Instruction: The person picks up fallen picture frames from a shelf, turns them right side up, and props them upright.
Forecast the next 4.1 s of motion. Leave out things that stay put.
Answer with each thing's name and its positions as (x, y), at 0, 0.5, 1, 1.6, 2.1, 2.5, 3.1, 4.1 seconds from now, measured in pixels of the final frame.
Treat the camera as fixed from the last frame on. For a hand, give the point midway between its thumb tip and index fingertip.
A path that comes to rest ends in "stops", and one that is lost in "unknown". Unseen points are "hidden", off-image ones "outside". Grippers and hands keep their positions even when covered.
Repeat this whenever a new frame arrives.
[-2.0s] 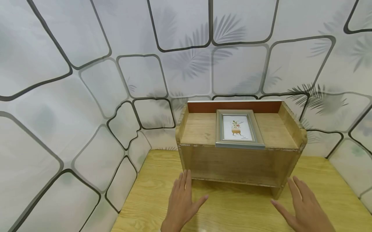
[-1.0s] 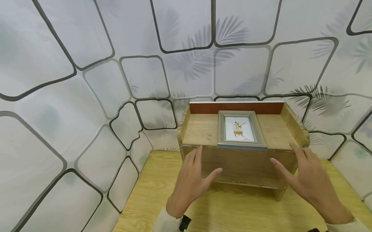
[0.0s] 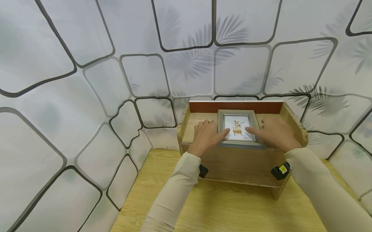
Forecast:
silver picture frame with plant print: (239, 128) (239, 128) (239, 127) (240, 117) (242, 108) (243, 104) stops
left hand: (222, 133) (222, 135) (221, 133) (223, 125) (225, 113) (226, 111) (223, 111) (221, 110)
right hand: (253, 130) (251, 131) (251, 131) (254, 120) (254, 112) (257, 107) (257, 109) (247, 77)

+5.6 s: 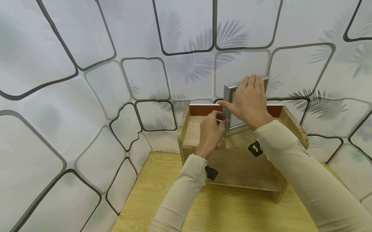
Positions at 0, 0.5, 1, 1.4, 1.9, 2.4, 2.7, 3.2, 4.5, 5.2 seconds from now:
silver picture frame with plant print: (244, 106) (245, 106) (244, 106) (243, 106) (242, 106) (243, 107) (242, 107) (240, 107) (229, 109) (229, 109)
left hand: (226, 117) (229, 119) (232, 120) (232, 118) (230, 118) (235, 121) (235, 124) (227, 125) (212, 124) (212, 115)
right hand: (234, 90) (235, 91) (235, 96) (236, 93) (238, 91) (240, 91) (239, 91) (235, 91) (216, 92) (218, 80)

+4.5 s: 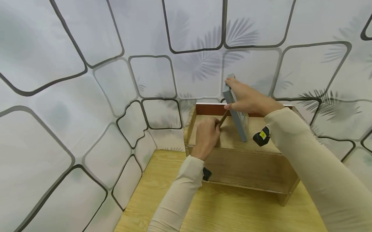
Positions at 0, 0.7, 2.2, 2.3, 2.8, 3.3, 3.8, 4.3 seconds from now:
silver picture frame with plant print: (237, 109) (237, 109) (240, 108) (240, 108) (245, 108) (249, 108) (252, 108) (253, 107)
left hand: (219, 124) (220, 114) (235, 125) (234, 125) (233, 121) (232, 118) (232, 115) (232, 114)
right hand: (224, 92) (227, 79) (237, 77) (238, 77) (247, 79) (255, 79) (260, 79) (262, 81)

